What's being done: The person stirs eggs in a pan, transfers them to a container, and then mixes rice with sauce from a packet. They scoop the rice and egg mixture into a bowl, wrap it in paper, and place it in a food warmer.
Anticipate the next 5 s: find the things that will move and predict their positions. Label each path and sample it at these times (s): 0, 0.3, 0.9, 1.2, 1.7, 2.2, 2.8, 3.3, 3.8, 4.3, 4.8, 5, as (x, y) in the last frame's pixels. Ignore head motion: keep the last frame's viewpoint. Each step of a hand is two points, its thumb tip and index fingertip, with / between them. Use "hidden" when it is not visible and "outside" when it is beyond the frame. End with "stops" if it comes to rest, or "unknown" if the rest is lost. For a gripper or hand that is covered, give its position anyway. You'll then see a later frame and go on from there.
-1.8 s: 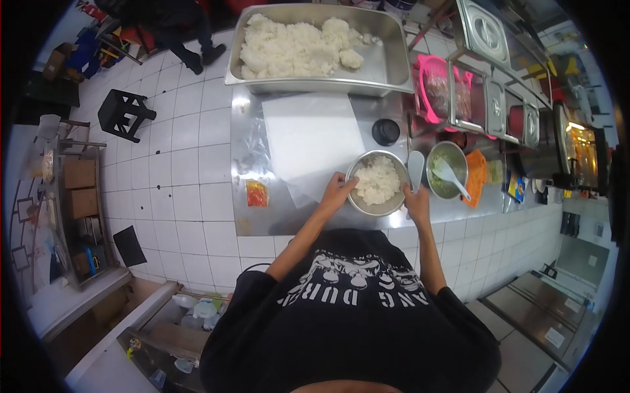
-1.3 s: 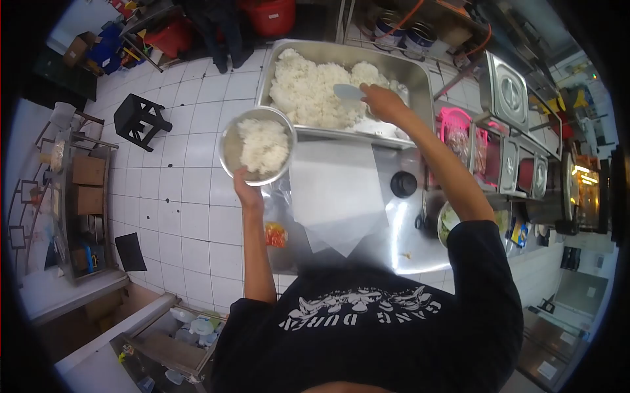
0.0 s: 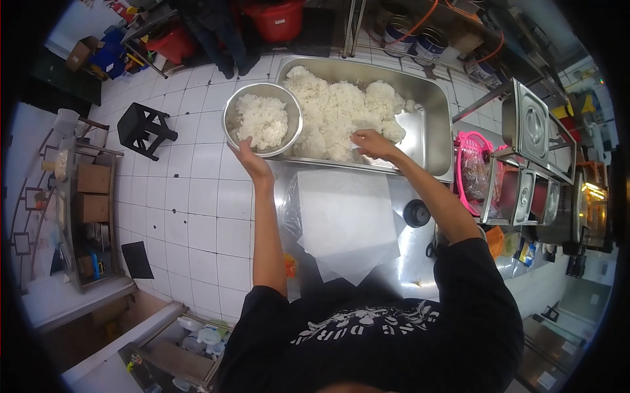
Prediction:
steel bowl of rice: (262, 119) (288, 119) (264, 114) (260, 116) (263, 117) (267, 116) (282, 117) (252, 126) (263, 131) (323, 138) (380, 226) (395, 256)
white plastic rice paddle: (352, 140) (361, 115) (357, 119) (344, 129) (336, 129) (342, 132) (356, 100) (351, 149) (337, 132) (343, 125) (408, 219) (403, 252)
left hand: (247, 139)/(244, 128) (268, 128)/(252, 120) (238, 128)/(240, 119) (236, 134)/(238, 124) (238, 134)/(239, 125) (242, 130)/(238, 123) (248, 130)/(255, 122) (224, 140)/(234, 135) (233, 143)/(233, 134) (292, 143)/(292, 132) (351, 229)/(355, 216) (374, 258)/(375, 244)
right hand: (352, 138)/(353, 145) (362, 117)/(365, 121) (368, 122)/(368, 120) (348, 135)/(352, 133) (340, 136)/(347, 142) (346, 135)/(351, 140) (367, 110)/(370, 106) (353, 150)/(356, 148) (344, 133)/(351, 142) (372, 149)/(358, 127) (417, 240)/(423, 232) (417, 271)/(421, 265)

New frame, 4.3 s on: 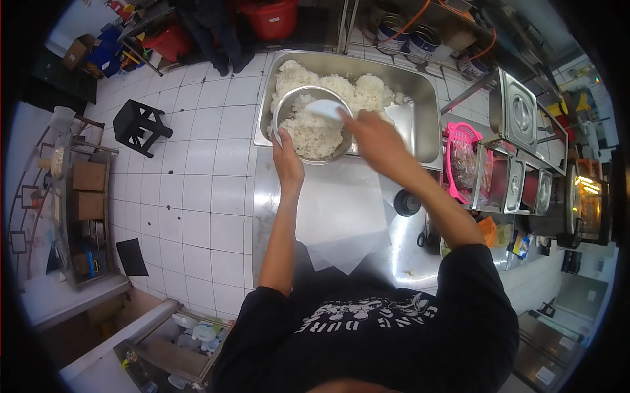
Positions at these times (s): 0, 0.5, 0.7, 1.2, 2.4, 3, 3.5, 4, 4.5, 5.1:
steel bowl of rice: (313, 125) (370, 211) (386, 242) (396, 274) (390, 262) stops
white plastic rice paddle: (331, 110) (396, 201) (393, 237) (417, 275) (423, 264) (418, 283) (422, 273) (419, 272) (421, 275) (423, 269)
orange sauce packet: (280, 254) (280, 254) (280, 254) (280, 254) (277, 263) (396, 278) stops
left hand: (282, 127)/(284, 119) (341, 212)/(345, 201) (364, 241)/(365, 229) (384, 272)/(380, 261) (280, 269)/(276, 262) (395, 284)/(394, 282) (395, 283)/(393, 283) (395, 288)/(397, 284) (397, 284)/(398, 281) (397, 284)/(398, 278)
right hand: (359, 133)/(345, 113) (406, 222)/(411, 214) (407, 256)/(412, 250) (422, 288)/(424, 285) (425, 273)/(428, 274) (411, 291)/(408, 288) (409, 281)/(407, 280) (405, 282)/(403, 282) stops

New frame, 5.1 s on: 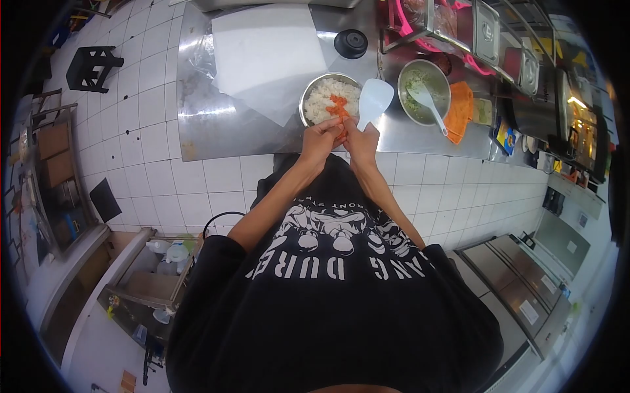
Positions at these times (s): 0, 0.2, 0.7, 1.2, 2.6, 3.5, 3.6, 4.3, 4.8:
white plastic rice paddle: (373, 105) (373, 105) (377, 106) (368, 107) (369, 102) (354, 108) (353, 109) (381, 108) (379, 105)
orange sauce packet: (342, 122) (343, 123) (349, 118) (347, 118) (343, 122) hidden hidden (322, 135) (312, 134)
left hand: (340, 125)/(343, 121) (342, 126)/(345, 120) (342, 129)/(342, 125) (340, 126)/(341, 126) (343, 133)/(345, 119) (344, 135)/(347, 132) (337, 136)/(338, 132) (315, 143)/(309, 139) (300, 143)/(296, 141)
right hand: (346, 117)/(348, 119) (347, 117)/(349, 120) (353, 116)/(353, 121) (347, 124)/(350, 129) (350, 117)/(348, 121) (346, 127)/(350, 125) (343, 127)/(348, 126) (379, 121)/(381, 122) (380, 121)/(383, 123)

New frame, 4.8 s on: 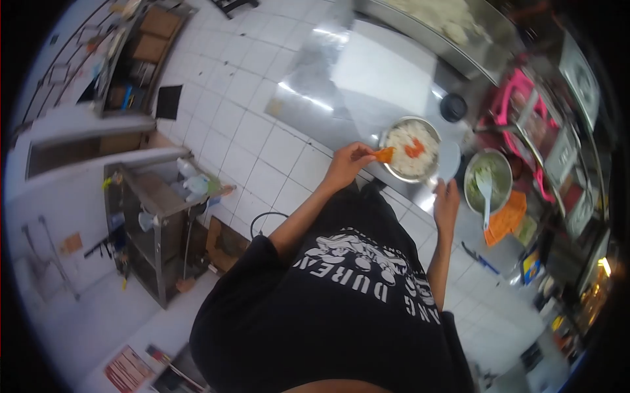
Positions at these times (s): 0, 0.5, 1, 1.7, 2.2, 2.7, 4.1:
steel bowl of rice: (411, 149) (411, 149) (411, 149) (421, 157) (422, 158) (421, 155) (413, 154)
white plastic rice paddle: (448, 167) (449, 162) (450, 168) (426, 165) (427, 160) (423, 163) (436, 162)
orange sauce packet: (384, 155) (305, 90) (302, 89) stops
left hand: (370, 156)/(368, 153) (294, 96)/(292, 95) (308, 94)/(302, 90) (399, 162)/(395, 160) (399, 165)/(396, 162) (400, 163)/(393, 162) (283, 241)/(285, 239)
right hand: (441, 180)/(443, 184) (435, 170)/(435, 172) (448, 184)/(451, 186) (431, 189)/(434, 183) (432, 179)/(435, 172) (431, 180)/(433, 178) (440, 174)/(446, 176)

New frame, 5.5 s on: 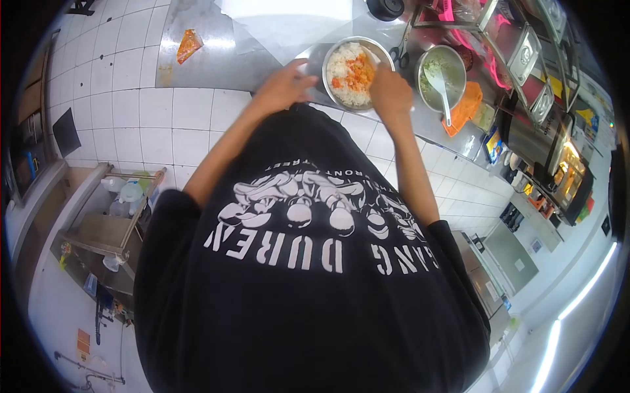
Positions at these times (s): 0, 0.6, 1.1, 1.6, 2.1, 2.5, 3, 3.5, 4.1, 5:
steel bowl of rice: (358, 74) (359, 74) (361, 74) (367, 72) (371, 68) (377, 74) stops
white plastic rice paddle: (372, 63) (373, 68) (380, 66) (362, 78) (370, 65) (375, 60) (381, 77) (389, 76) (377, 79) (395, 75)
left hand: (307, 78)/(302, 72) (330, 84)/(331, 72) (331, 83)/(333, 75) (336, 83)/(336, 79) (337, 88)/(329, 82) (340, 85)/(333, 79) (344, 86)/(337, 79) (343, 85)/(338, 79) (340, 83)/(334, 77) (336, 70)/(332, 57)
right hand: (382, 75)/(386, 77) (381, 90)/(382, 86) (390, 79)/(393, 80) (376, 98)/(378, 94) (379, 82)/(380, 81) (385, 79)/(386, 78) (388, 89)/(391, 89) (390, 95)/(393, 93) (386, 97)/(387, 95) (404, 90)/(405, 90)

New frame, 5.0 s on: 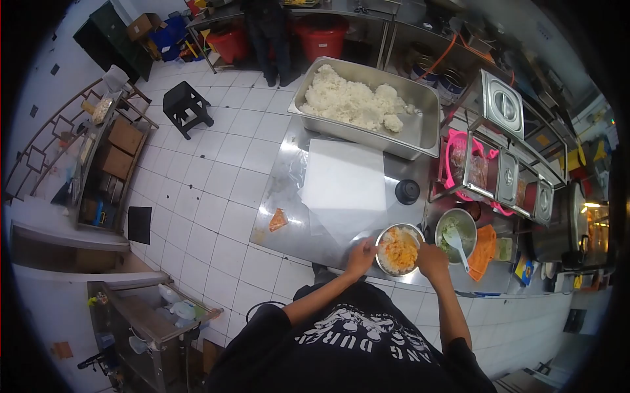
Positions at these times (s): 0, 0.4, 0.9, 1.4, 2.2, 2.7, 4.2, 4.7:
white plastic rice paddle: (413, 246) (412, 247) (406, 236) (398, 249) (397, 240) (412, 239) (406, 241) (417, 242)
left hand: (375, 249)/(373, 240) (375, 249)/(371, 237) (376, 258)/(375, 244) (373, 254)/(376, 244) (376, 253)/(378, 240) (377, 255)/(377, 239) (383, 254)/(384, 239) (384, 257)/(386, 242)
right hand: (420, 254)/(422, 255) (413, 257)/(418, 256) (413, 255)/(417, 252) (403, 266)/(406, 267) (405, 259)/(406, 261) (418, 255)/(420, 255) (407, 258)/(410, 259) (422, 256)/(422, 259)

